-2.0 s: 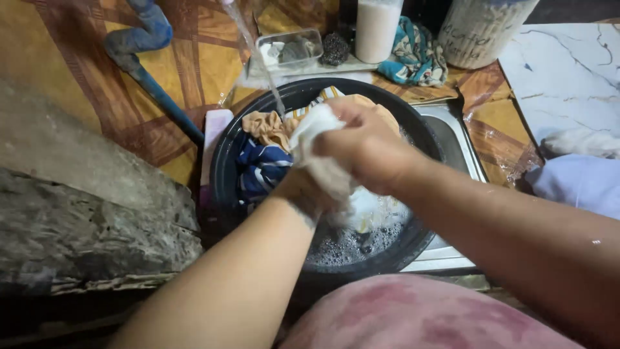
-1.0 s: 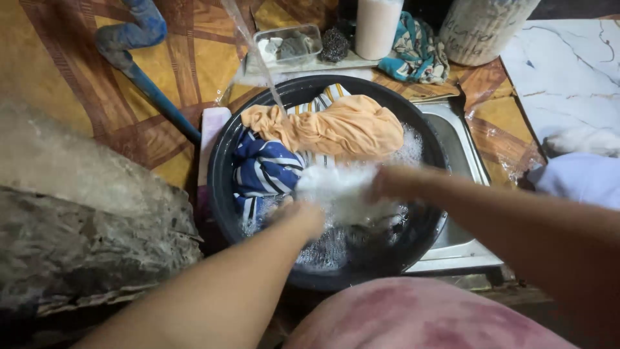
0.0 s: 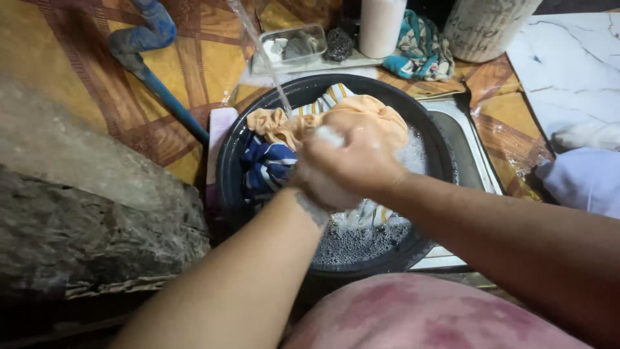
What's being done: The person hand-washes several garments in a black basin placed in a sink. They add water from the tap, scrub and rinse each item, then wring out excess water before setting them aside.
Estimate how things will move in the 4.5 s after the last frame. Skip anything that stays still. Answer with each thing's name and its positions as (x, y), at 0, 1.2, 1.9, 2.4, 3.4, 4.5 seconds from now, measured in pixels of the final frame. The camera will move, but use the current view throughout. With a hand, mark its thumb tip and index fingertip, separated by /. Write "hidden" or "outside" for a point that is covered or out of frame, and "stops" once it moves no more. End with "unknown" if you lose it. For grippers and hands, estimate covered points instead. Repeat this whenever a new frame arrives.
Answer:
white garment: (329, 143) (366, 150) (376, 105) (395, 107) (403, 151) outside
left hand: (367, 129)/(372, 127) (364, 63)/(374, 77) (326, 93)/(357, 105) (348, 85)/(380, 98) (404, 76)/(401, 82) outside/(615, 140)
right hand: (310, 146)/(316, 148) (351, 190)/(342, 158) (401, 82)/(382, 45) (389, 40)/(378, 51) (356, 114)/(346, 145) outside

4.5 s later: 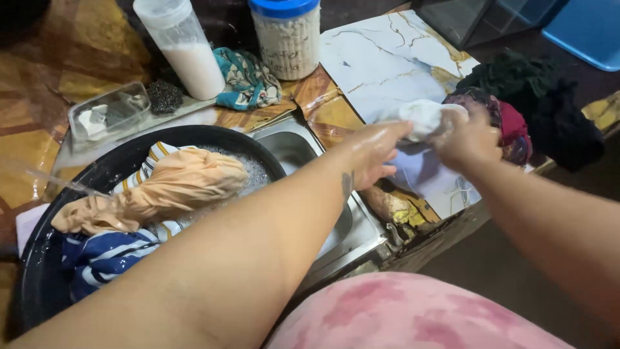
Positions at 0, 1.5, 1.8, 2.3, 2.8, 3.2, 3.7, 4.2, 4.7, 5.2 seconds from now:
white garment: (428, 120) (377, 146) stops
peach garment: (165, 189) (226, 217) (248, 199) (248, 206) (252, 227) (213, 136) (197, 176) (240, 208) (243, 221) (220, 147)
left hand: (411, 125)/(404, 125) (158, 224)/(176, 232) (154, 210)/(169, 206) (196, 265)/(181, 256) (203, 238)/(204, 240) outside/(66, 101) (146, 174)/(188, 176) (139, 223)/(139, 224) (198, 287)/(188, 257) (72, 113)/(99, 103)
right hand: (432, 144)/(448, 110) (190, 237)/(166, 234) (192, 196)/(170, 189) (239, 256)/(232, 250) (220, 254)/(199, 235) (218, 223)/(210, 208) (96, 236)/(93, 228) (215, 213)/(208, 192) (257, 254)/(253, 250) (209, 247)/(203, 232)

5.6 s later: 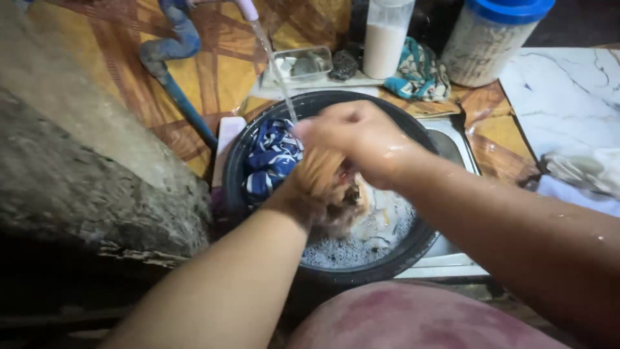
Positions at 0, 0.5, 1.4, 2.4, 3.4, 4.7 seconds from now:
peach garment: (329, 179) (357, 182) (342, 195) (357, 156) (343, 199) (357, 205)
left hand: (350, 144)/(362, 133) (353, 147)/(340, 158) (322, 201)/(296, 181) (326, 82)/(345, 88) (316, 168)/(312, 159) (336, 191)/(330, 191)
right hand: (308, 135)/(321, 150) (377, 149)/(388, 148) (374, 223)/(365, 207) (379, 153)/(362, 146) (377, 181)/(376, 178) (388, 171)/(378, 166)

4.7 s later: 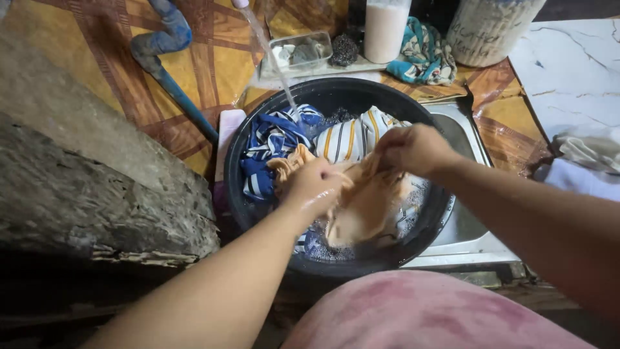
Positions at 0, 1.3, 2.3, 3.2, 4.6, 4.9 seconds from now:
peach garment: (356, 194) (341, 159) (317, 167) (331, 166) (340, 114) (327, 162)
left hand: (335, 180)/(329, 180) (346, 107)/(373, 115) (341, 212)/(336, 209) (340, 218)/(326, 205) outside/(360, 30) (322, 93)/(349, 85)
right hand: (389, 156)/(378, 152) (310, 126)/(328, 147) (367, 223)/(364, 215) (387, 232)/(359, 219) (368, 122)/(352, 108) (302, 90)/(311, 106)

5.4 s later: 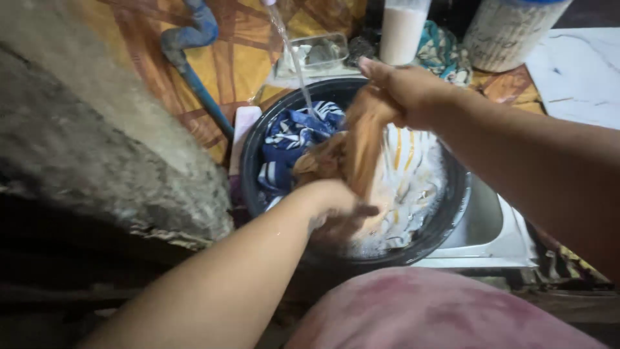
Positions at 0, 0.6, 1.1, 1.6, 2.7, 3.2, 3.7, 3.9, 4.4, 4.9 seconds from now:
peach garment: (354, 160) (416, 108) (389, 164) (362, 170) (363, 181) (419, 87) (401, 163) (406, 156) (367, 179) (378, 169)
left hand: (371, 121)/(387, 131) (374, 31)/(412, 58) (407, 126)/(411, 108) (351, 164)/(332, 135) (353, 172)/(341, 174) outside (396, 80)/(441, 106) (395, 81)/(415, 112) (358, 187)/(350, 175) (368, 183)/(365, 170)
right hand: (372, 64)/(371, 84) (399, 144)/(396, 147) (357, 106)/(370, 112) (375, 186)/(380, 141) (372, 173)/(368, 167) (405, 173)/(398, 155) (365, 98)/(388, 113) (406, 104)/(413, 109) (377, 196)/(361, 167) (383, 215)/(391, 217)

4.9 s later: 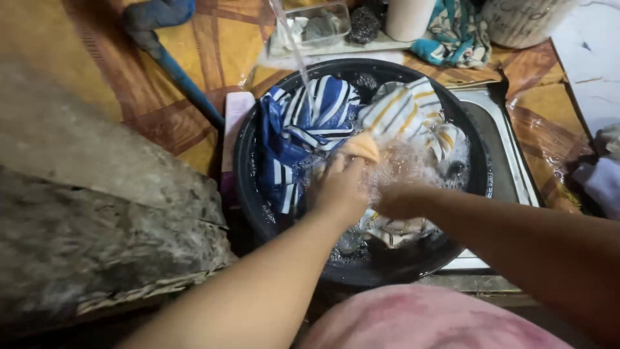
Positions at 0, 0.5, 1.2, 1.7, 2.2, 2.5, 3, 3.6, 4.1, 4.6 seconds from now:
peach garment: (373, 163) (386, 132) (368, 186) (373, 189) (365, 192) (370, 162) (434, 115) (373, 178) (372, 183) (362, 195)
left hand: (364, 183)/(360, 167) (412, 24)/(410, 54) (375, 91)/(388, 115) (349, 217)/(349, 156) (341, 206)/(334, 200) (370, 65)/(370, 78) (389, 71)/(378, 52) (342, 167)/(339, 148) (353, 210)/(340, 173) (340, 190)/(334, 188)
right hand: (380, 210)/(388, 210) (372, 141)/(351, 132) (335, 104)/(338, 99) (377, 172)/(364, 160) (390, 200)/(389, 191) (388, 116)/(383, 118) outside (407, 203)/(376, 142) (387, 201)/(379, 169) (389, 200)/(383, 185)

